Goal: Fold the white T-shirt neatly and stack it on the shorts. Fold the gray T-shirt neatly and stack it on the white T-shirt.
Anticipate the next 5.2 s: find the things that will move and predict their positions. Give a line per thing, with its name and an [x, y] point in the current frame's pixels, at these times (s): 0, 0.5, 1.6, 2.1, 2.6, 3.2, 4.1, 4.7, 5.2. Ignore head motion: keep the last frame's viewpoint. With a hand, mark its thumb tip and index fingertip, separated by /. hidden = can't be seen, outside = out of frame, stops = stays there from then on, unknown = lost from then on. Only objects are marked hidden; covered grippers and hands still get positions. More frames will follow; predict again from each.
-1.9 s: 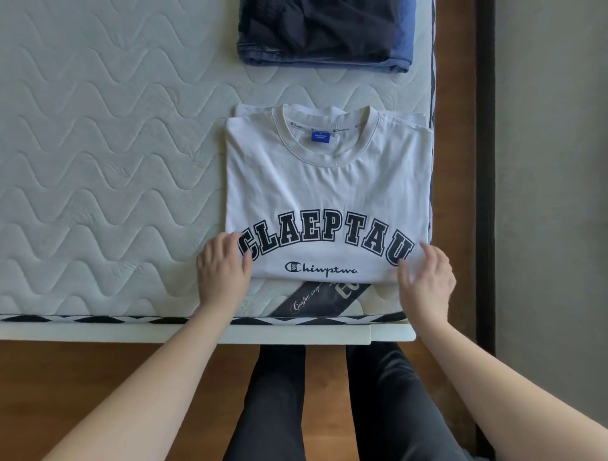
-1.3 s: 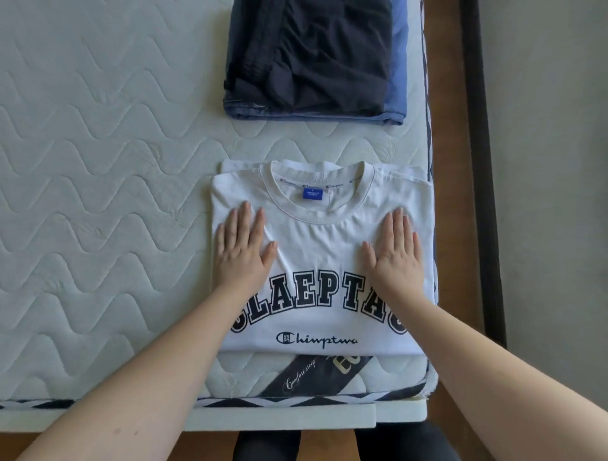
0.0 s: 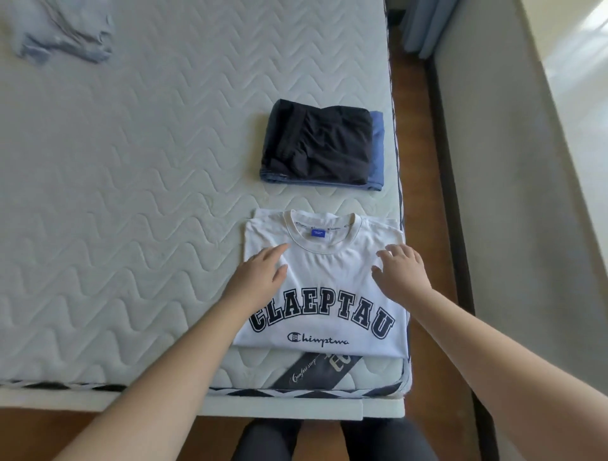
left hand: [284, 265]/[286, 244] outside/[224, 409] unknown
right hand: [373, 265]/[378, 251] [350, 431]/[362, 390] unknown

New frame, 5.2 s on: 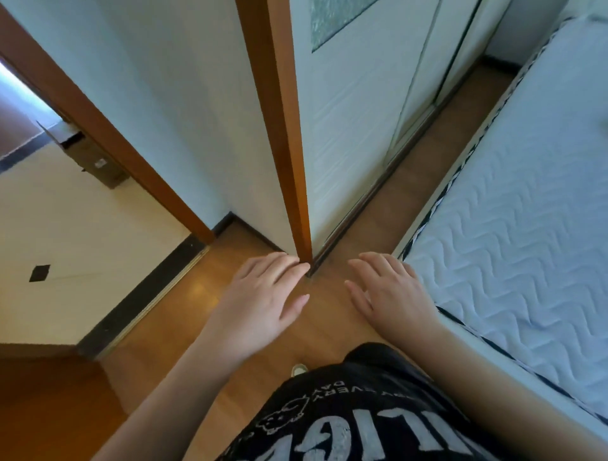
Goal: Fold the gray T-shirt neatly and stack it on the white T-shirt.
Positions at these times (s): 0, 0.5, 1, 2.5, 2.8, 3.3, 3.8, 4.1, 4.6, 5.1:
left hand: [302, 298]/[299, 270] [412, 192]/[415, 175] [493, 168]/[501, 155] [566, 133]/[579, 139] [585, 102]/[599, 109] outside outside outside outside outside
right hand: [350, 283]/[353, 269] [439, 224]/[445, 217] [505, 192]/[511, 194] [553, 162]/[573, 173] [575, 125]/[584, 143] outside outside outside outside outside

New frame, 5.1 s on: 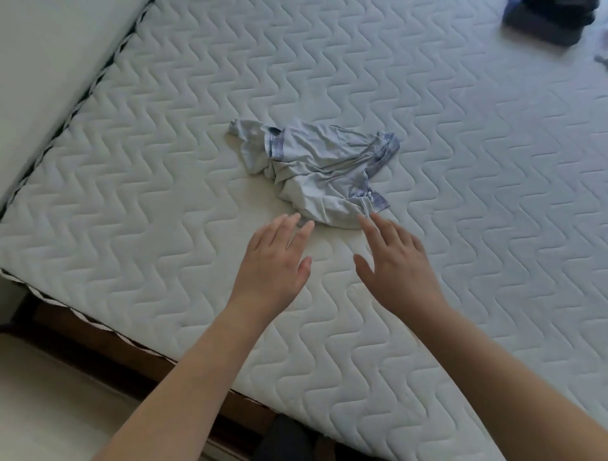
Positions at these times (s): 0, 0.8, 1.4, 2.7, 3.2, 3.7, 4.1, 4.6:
gray T-shirt with plaid collar and cuffs: [318, 169] [315, 165] [313, 166] [349, 269] [433, 404] [461, 444] [494, 438] [527, 447]
left hand: [303, 259]/[303, 225] [319, 226]/[319, 189] [327, 219]/[320, 197] [363, 325]/[371, 307] [436, 412]/[462, 394] [441, 434]/[460, 434] [427, 424]/[480, 408] outside
right hand: [356, 253]/[364, 213] [329, 218]/[345, 185] [333, 215]/[340, 194] [401, 328]/[404, 309] [505, 373]/[458, 392] [572, 433]/[569, 444] outside outside

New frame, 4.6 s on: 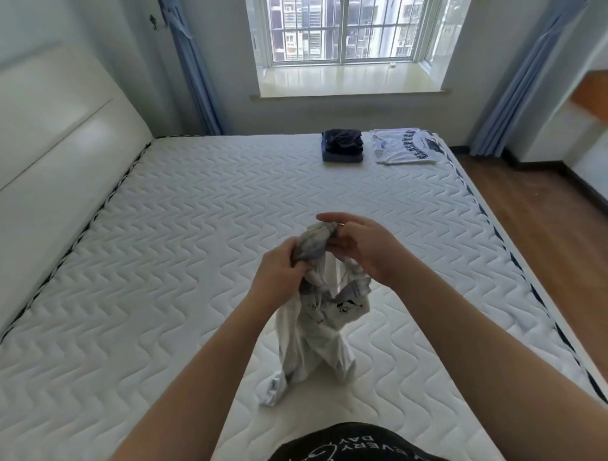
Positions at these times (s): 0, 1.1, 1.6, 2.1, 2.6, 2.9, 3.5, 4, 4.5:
gray T-shirt with plaid collar and cuffs: [318, 309] [305, 328] [326, 285] [337, 296] [333, 286] [331, 278] [331, 263] [318, 301] [310, 322]
left hand: [304, 260]/[309, 248] [290, 252]/[290, 247] [261, 199]/[262, 201] [293, 234]/[301, 247] [334, 268]/[325, 247] [329, 240]/[327, 227] [324, 257]/[308, 233] [304, 297]/[309, 292] [305, 262]/[308, 269]
right hand: [337, 235]/[316, 220] [346, 289]/[347, 298] [394, 207]/[386, 214] [382, 247]/[377, 252] [342, 246]/[330, 233] [344, 312]/[353, 275] [336, 256]/[332, 263] [342, 239]/[321, 240] [317, 297]/[313, 304]

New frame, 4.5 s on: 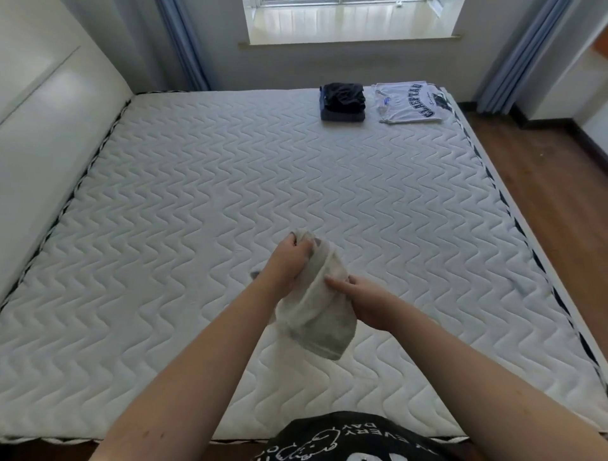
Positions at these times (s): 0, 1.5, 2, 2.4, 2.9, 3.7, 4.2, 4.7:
gray T-shirt with plaid collar and cuffs: [315, 299] [326, 292] [335, 296] [336, 295] [336, 303] [333, 328] [339, 335] [339, 329]
left hand: [309, 237]/[312, 243] [322, 279]/[322, 261] [333, 275]/[337, 271] [316, 265]/[322, 274] [302, 282]/[305, 292] [283, 313]/[286, 304] [265, 319]/[271, 331] [278, 316]/[291, 300]
right hand: [324, 275]/[318, 280] [336, 265]/[334, 264] [354, 270]/[351, 264] [380, 269]/[372, 273] [391, 291]/[386, 291] [409, 316]/[407, 315] [425, 329]/[416, 333] [409, 321]/[398, 321]

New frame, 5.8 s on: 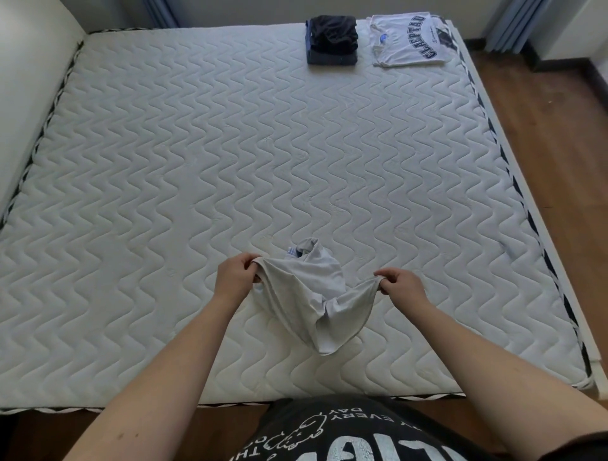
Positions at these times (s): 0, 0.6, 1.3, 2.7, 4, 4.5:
gray T-shirt with plaid collar and cuffs: [313, 297] [314, 233] [334, 54] [328, 246] [331, 264] [334, 271]
left hand: [254, 263]/[263, 262] [243, 155]/[251, 154] outside [237, 337]/[236, 343] [239, 380]/[232, 380] [261, 339]/[265, 342]
right hand: [382, 281]/[374, 276] [420, 174]/[407, 163] outside [428, 340]/[432, 343] [434, 378]/[443, 386] [388, 324]/[391, 326]

